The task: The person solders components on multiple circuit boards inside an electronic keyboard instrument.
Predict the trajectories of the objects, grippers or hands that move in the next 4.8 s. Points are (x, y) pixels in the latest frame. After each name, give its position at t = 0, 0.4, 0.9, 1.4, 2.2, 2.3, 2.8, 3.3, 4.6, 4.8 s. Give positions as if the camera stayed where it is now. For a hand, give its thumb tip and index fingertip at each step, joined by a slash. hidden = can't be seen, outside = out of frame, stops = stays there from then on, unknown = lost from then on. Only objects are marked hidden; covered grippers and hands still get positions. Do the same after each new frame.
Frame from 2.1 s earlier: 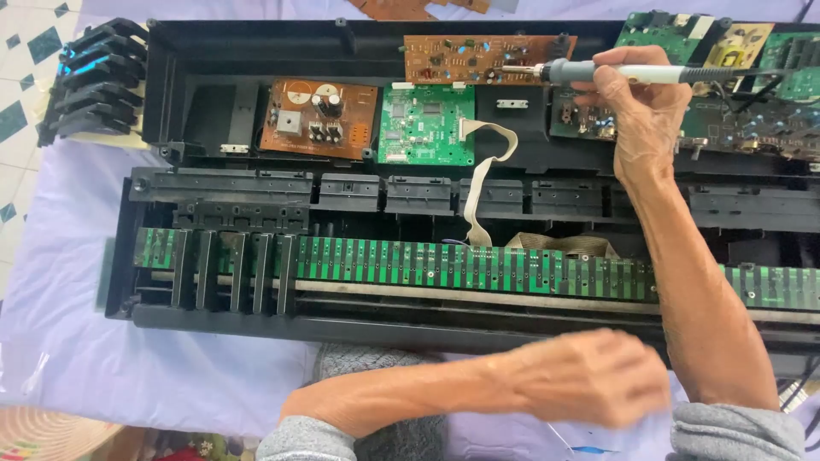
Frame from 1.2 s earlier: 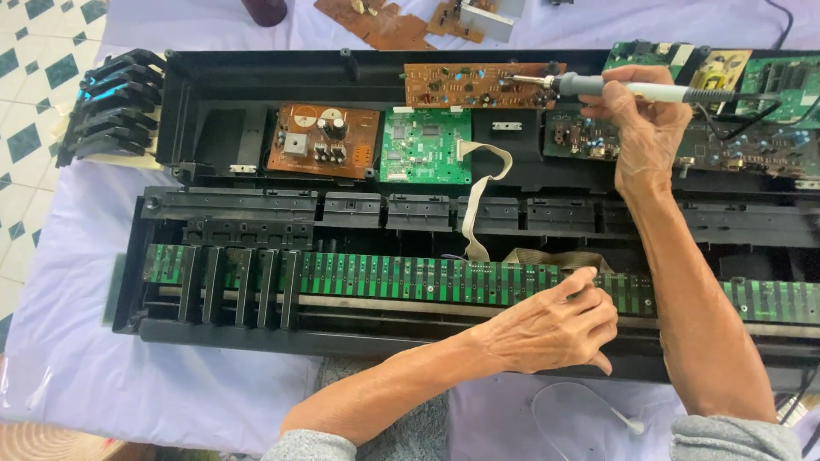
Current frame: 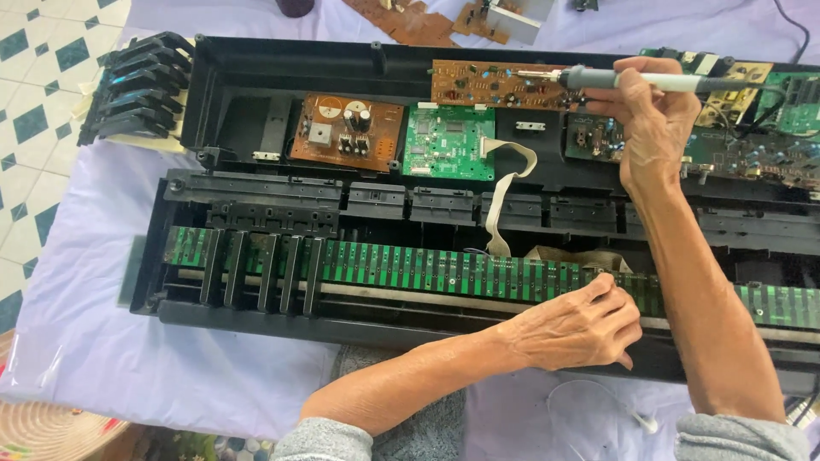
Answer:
grey and white soldering iron: (619, 79) (618, 87) (622, 84) (615, 87) (593, 91) (593, 92) (588, 94) stops
left hand: (626, 354)/(620, 316) (625, 351)/(622, 318) (624, 344)/(620, 316) (624, 342)/(623, 317) (624, 328)/(625, 316) (626, 336)/(626, 316) (615, 322)/(624, 319) (629, 336)/(629, 318) stops
right hand: (622, 76)/(625, 67) (615, 87)/(619, 75) (622, 84)/(626, 71) (611, 88)/(616, 75) (587, 98)/(595, 83) (587, 97)/(595, 83) (583, 102)/(588, 87) (575, 102)/(582, 87) stops

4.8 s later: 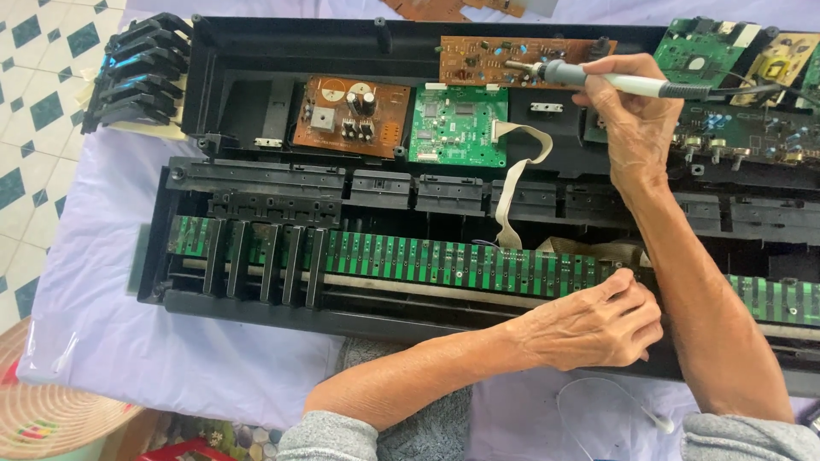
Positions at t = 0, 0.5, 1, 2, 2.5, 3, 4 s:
left hand: (639, 331)/(639, 315) (634, 325)/(638, 314) (634, 326)/(637, 315) (628, 317)/(636, 315) stops
right hand: (588, 82)/(594, 69) (580, 85)/(586, 72) (575, 91)/(583, 73) (607, 79)/(599, 71) (602, 83)/(595, 73) stops

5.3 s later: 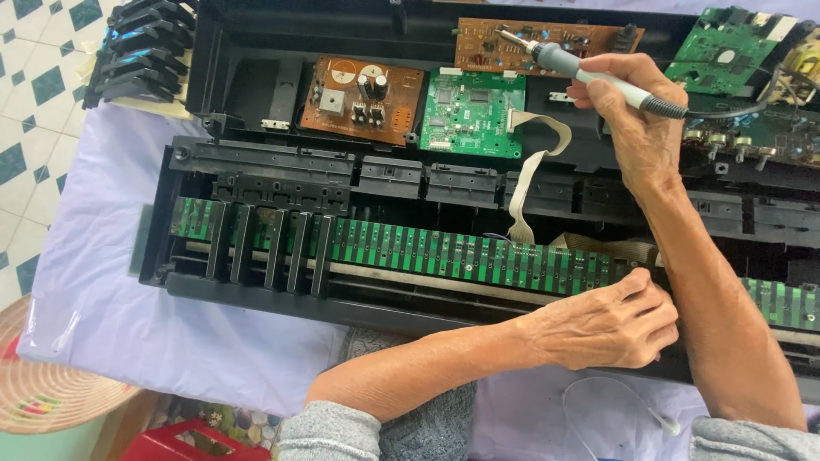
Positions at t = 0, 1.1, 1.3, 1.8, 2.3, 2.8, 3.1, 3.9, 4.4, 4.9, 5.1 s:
grey and white soldering iron: (588, 73) (573, 75) (572, 76) (562, 83) (584, 79) (586, 79) (573, 84) (580, 84) (590, 82) (581, 86) (581, 85)
right hand: (592, 89)/(590, 64) (573, 99)/(573, 68) (575, 102)/(573, 68) (563, 107)/(562, 72) (600, 89)/(588, 67) (602, 87)/(591, 66) (587, 98)/(576, 74) (596, 93)/(583, 76) (613, 88)/(595, 71) (597, 99)/(584, 78) (596, 95)/(587, 76)

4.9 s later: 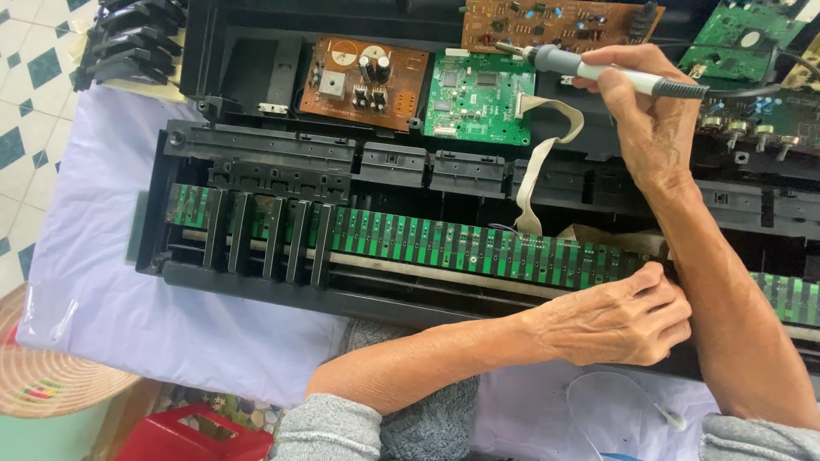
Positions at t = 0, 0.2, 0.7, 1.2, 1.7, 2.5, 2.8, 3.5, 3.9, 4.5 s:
grey and white soldering iron: (591, 69) (591, 68) (581, 72) (579, 72) (584, 70) (611, 58) (606, 64) (599, 66) (634, 58) (627, 59)
right hand: (608, 82)/(595, 60) (607, 79)/(598, 58) (591, 85)/(584, 61) (586, 88)/(580, 62) (594, 85)/(586, 60) (631, 65)/(621, 44) (625, 74)/(613, 53) (613, 77)/(603, 54) (656, 54)/(643, 46) (648, 60)/(635, 48)

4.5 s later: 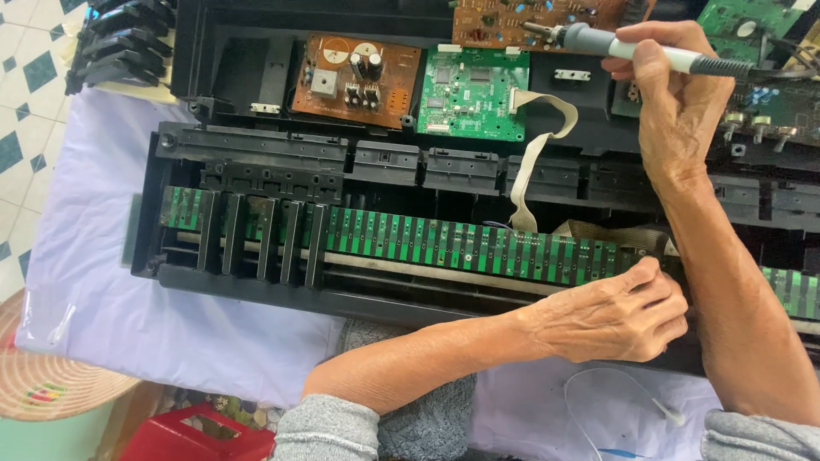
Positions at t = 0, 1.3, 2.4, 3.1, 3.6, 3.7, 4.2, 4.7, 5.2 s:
grey and white soldering iron: (621, 47) (633, 49) (632, 47) (673, 39) (688, 42) (690, 44) (684, 46) (681, 49) (690, 45)
left hand: (651, 301)/(657, 306) (650, 302)/(658, 305) (651, 301)/(659, 304) (650, 305)/(657, 305) (645, 306)/(656, 303) (645, 307)/(657, 304) (649, 307)/(657, 305) (650, 306)/(652, 298) (653, 317)/(656, 299)
right hand: (642, 48)/(629, 35) (658, 41)/(643, 36) (655, 41)/(641, 36) (717, 24)/(691, 28) (731, 20)/(709, 30) (729, 20)/(709, 29) (715, 29)/(700, 36) (709, 36)/(692, 35) (720, 30)/(700, 31)

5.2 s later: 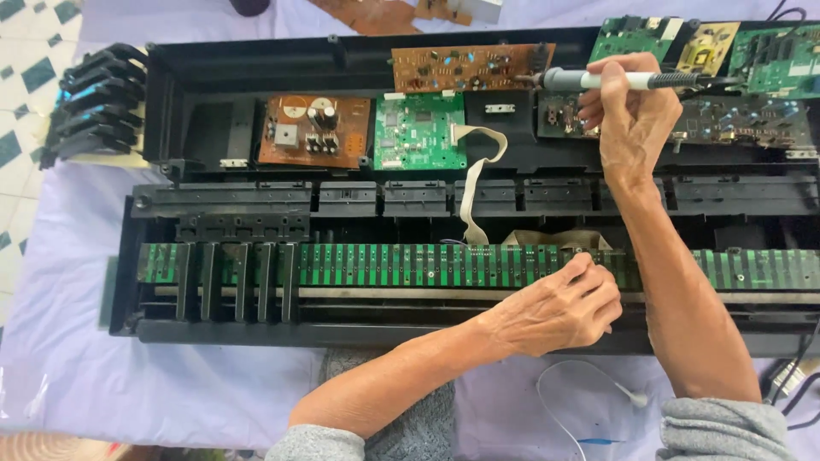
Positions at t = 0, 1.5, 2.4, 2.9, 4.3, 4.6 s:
grey and white soldering iron: (592, 81) (582, 91) (575, 94) (594, 91) (593, 81) (595, 82)
left hand: (602, 310)/(601, 293) (596, 303)/(596, 293) (595, 299)/(596, 291) (589, 297)/(595, 295) (603, 305)/(601, 293) (609, 305)/(610, 280)
right hand: (611, 69)/(598, 70) (596, 84)/(585, 84) (587, 89)/(577, 90) (615, 82)/(604, 84) (604, 77)/(596, 77) (607, 75)/(596, 75)

